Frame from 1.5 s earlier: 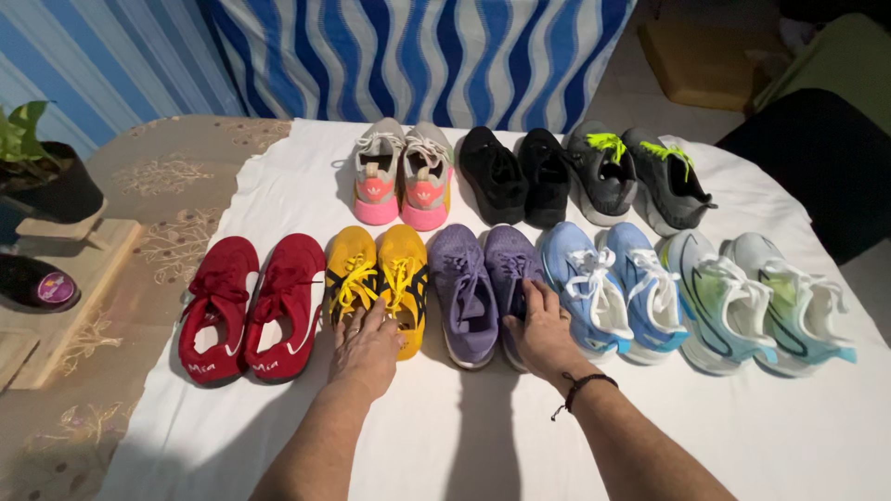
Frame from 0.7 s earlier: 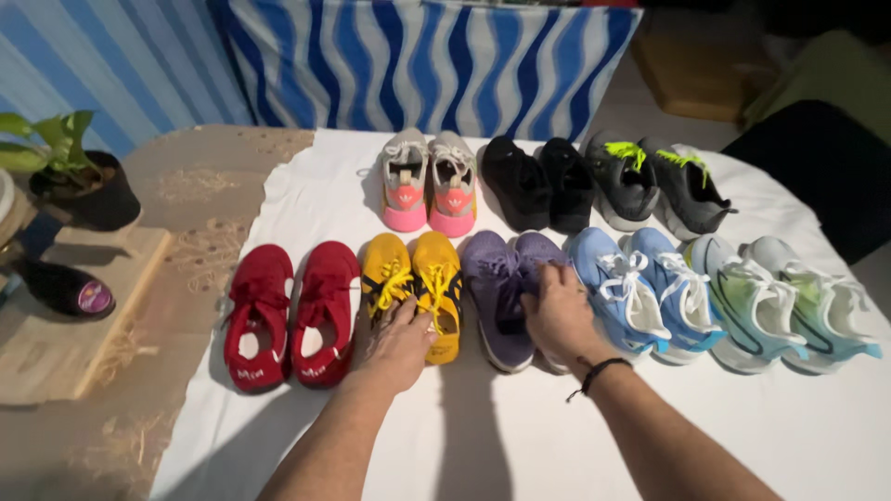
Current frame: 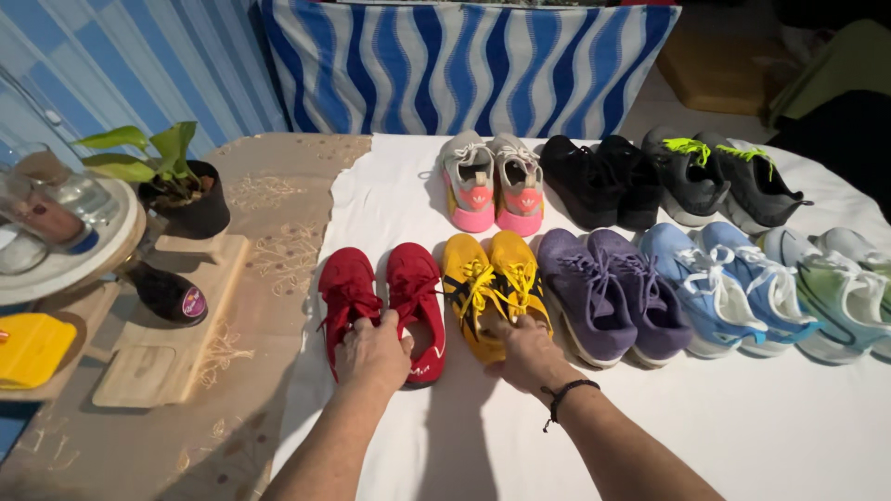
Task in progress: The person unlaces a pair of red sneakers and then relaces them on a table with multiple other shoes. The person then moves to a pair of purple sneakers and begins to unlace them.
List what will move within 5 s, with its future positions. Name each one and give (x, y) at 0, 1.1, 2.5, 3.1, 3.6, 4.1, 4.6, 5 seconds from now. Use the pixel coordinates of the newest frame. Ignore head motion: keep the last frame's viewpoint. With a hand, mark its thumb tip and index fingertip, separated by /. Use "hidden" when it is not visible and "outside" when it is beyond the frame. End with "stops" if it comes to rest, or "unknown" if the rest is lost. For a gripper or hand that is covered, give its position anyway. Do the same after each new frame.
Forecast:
red sneaker: (349, 312) (453, 300) (582, 323) (560, 366) (534, 367) (528, 367) (537, 362) (520, 366)
red sneaker: (416, 312) (507, 316) (609, 342) (590, 381) (567, 366) (569, 353) (587, 350) (589, 350)
pair of yellow sneakers with black stripes: (496, 295) (642, 262) outside outside stops
red shoelace: (348, 301) (436, 286) hidden (504, 349) (497, 348) (494, 354) (510, 343) (503, 350)
left hand: (410, 339)/(391, 315) (495, 320)/(478, 288) (857, 410)/(878, 392) (553, 412)/(535, 398) (525, 417)/(535, 409) (538, 439)/(542, 420) (501, 379)/(499, 353) (481, 376)/(488, 347)
right hand: (492, 374)/(494, 326) (685, 324)/(693, 313) outside (616, 463)/(606, 422) (575, 436)/(573, 414) (581, 431)/(582, 409) (585, 431)/(588, 409) (590, 418)/(602, 405)

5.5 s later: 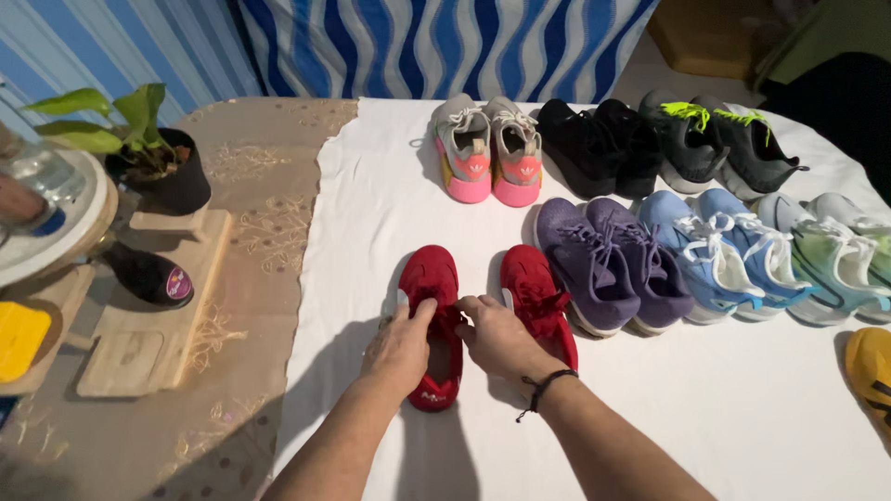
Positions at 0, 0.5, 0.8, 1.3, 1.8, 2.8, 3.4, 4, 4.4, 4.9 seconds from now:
red shoelace: (439, 309) (437, 307) (428, 303) (428, 297) (454, 279) (398, 278) (417, 286) (468, 283) (405, 308) (433, 309)
left hand: (418, 340)/(430, 304) (430, 312)/(422, 306) (419, 316)/(411, 310) (416, 313)/(412, 311) (424, 343)/(413, 308) (366, 249)/(348, 226) (431, 328)/(428, 303) (431, 320)/(431, 311) (340, 273)/(316, 257) (432, 334)/(420, 313)
right hand: (459, 326)/(457, 305) (455, 315)/(454, 304) (439, 308)/(446, 305) (443, 288)/(449, 294) (506, 206)/(503, 207) (442, 332)/(450, 317) (444, 305)/(450, 304) (561, 195)/(563, 178) (454, 321)/(468, 293) (450, 327)/(465, 308)

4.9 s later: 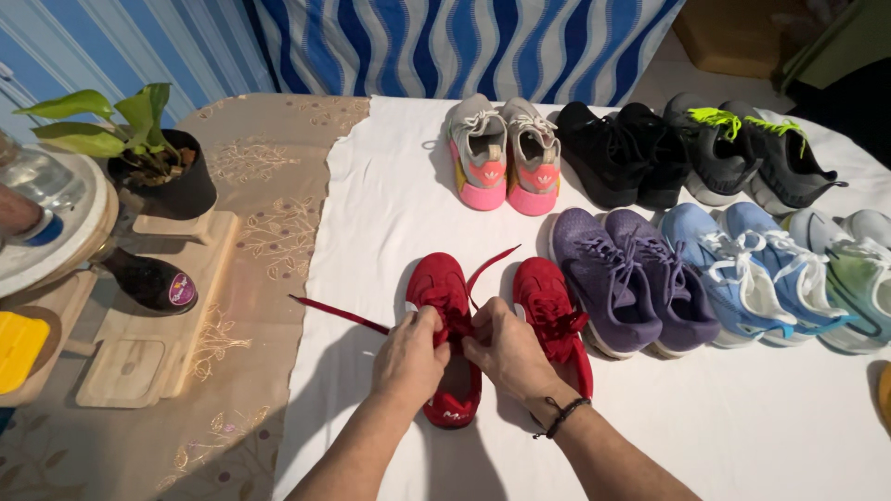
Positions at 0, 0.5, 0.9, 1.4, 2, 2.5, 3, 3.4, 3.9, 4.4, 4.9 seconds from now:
red shoelace: (448, 324) (449, 325) (461, 318) (459, 314) (427, 310) (416, 314) (441, 321) (438, 317) (456, 316) (428, 315) (455, 315)
left hand: (447, 350)/(435, 327) (425, 335)/(433, 322) (459, 329)/(462, 328) (448, 316)/(447, 303) (391, 294)/(390, 297) (426, 333)/(404, 317) (422, 341)/(408, 333) (431, 337)/(414, 336) stops
right hand: (466, 344)/(483, 324) (487, 335)/(496, 322) (483, 335)/(490, 324) (481, 330)/(489, 319) (490, 333)/(496, 324) (464, 337)/(453, 312) (489, 321)/(492, 315) (462, 338)/(468, 332) (529, 275)/(536, 275) (466, 330)/(455, 320) (553, 269)/(571, 259)

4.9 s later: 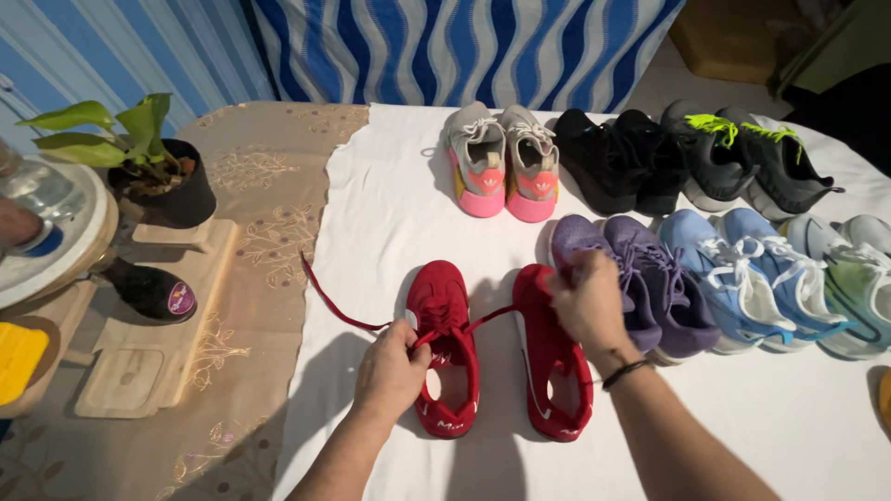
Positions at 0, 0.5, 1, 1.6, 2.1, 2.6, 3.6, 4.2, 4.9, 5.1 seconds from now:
red shoelace: (452, 326) (453, 324) (438, 326) (455, 327) (438, 328) (396, 323) (365, 320) (371, 321) (381, 319) (382, 315)
left hand: (426, 346)/(412, 342) (448, 338)/(451, 323) (404, 315)/(389, 315) (442, 321)/(437, 325) (432, 325)/(429, 313) (448, 338)/(456, 330) (433, 359)/(421, 342) (426, 351)/(420, 347) (434, 349)/(417, 340) (428, 349)/(416, 350)
right hand: (549, 278)/(568, 267) (463, 347)/(476, 334) (477, 341)/(485, 339) (476, 340)/(483, 341) (468, 337)/(478, 346) (473, 340)/(485, 343) (456, 350)/(446, 335) (445, 353)/(442, 343) (451, 347)/(443, 333) (450, 351)/(448, 340)

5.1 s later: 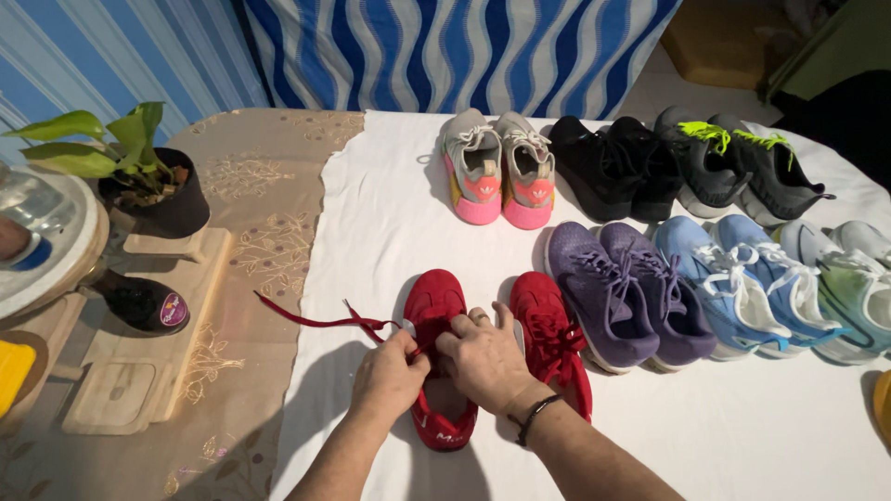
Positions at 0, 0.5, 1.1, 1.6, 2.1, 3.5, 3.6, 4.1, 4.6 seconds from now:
red shoelace: (379, 326) (442, 333) (461, 332) (463, 331) (412, 326) (359, 315) (360, 317) (363, 320) (400, 323)
left hand: (425, 359)/(412, 360) (427, 358)/(414, 353) (446, 337)/(448, 331) (446, 342)/(459, 341) (364, 306)/(368, 306) (437, 352)/(417, 326) (435, 359)/(419, 339) (432, 348)/(417, 341) (432, 352)/(418, 344)
right hand: (447, 362)/(445, 350) (566, 277)/(583, 274) (477, 347)/(487, 343) (476, 345)/(487, 345) (482, 346)/(492, 344) (460, 347)/(448, 332) (457, 352)/(445, 333) (450, 356)/(445, 341) (484, 320)/(485, 297)

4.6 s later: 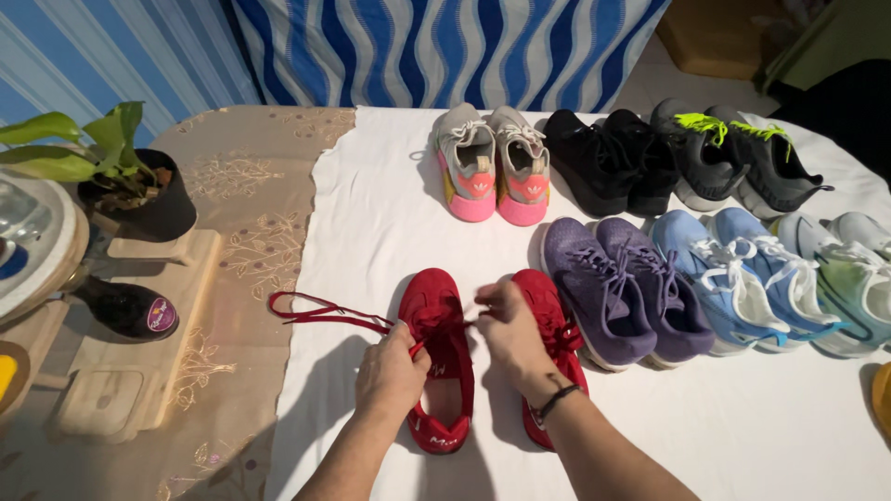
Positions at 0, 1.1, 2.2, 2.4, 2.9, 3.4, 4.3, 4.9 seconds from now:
red shoelace: (390, 324) (422, 328) (431, 325) (430, 325) (430, 320) (398, 317) (383, 318) (335, 303)
left hand: (423, 353)/(409, 345) (422, 353)/(408, 345) (428, 341)/(440, 323) (432, 335)/(436, 324) (444, 348)/(446, 331) (352, 300)/(356, 305) (337, 294)/(338, 285) (399, 330)/(379, 308)
right hand: (476, 318)/(477, 295) (512, 290)/(516, 265) (452, 351)/(462, 332) (467, 340)/(474, 333) (467, 337)/(473, 334) (466, 339)/(474, 335) (468, 340)/(473, 339) (460, 344)/(440, 324)

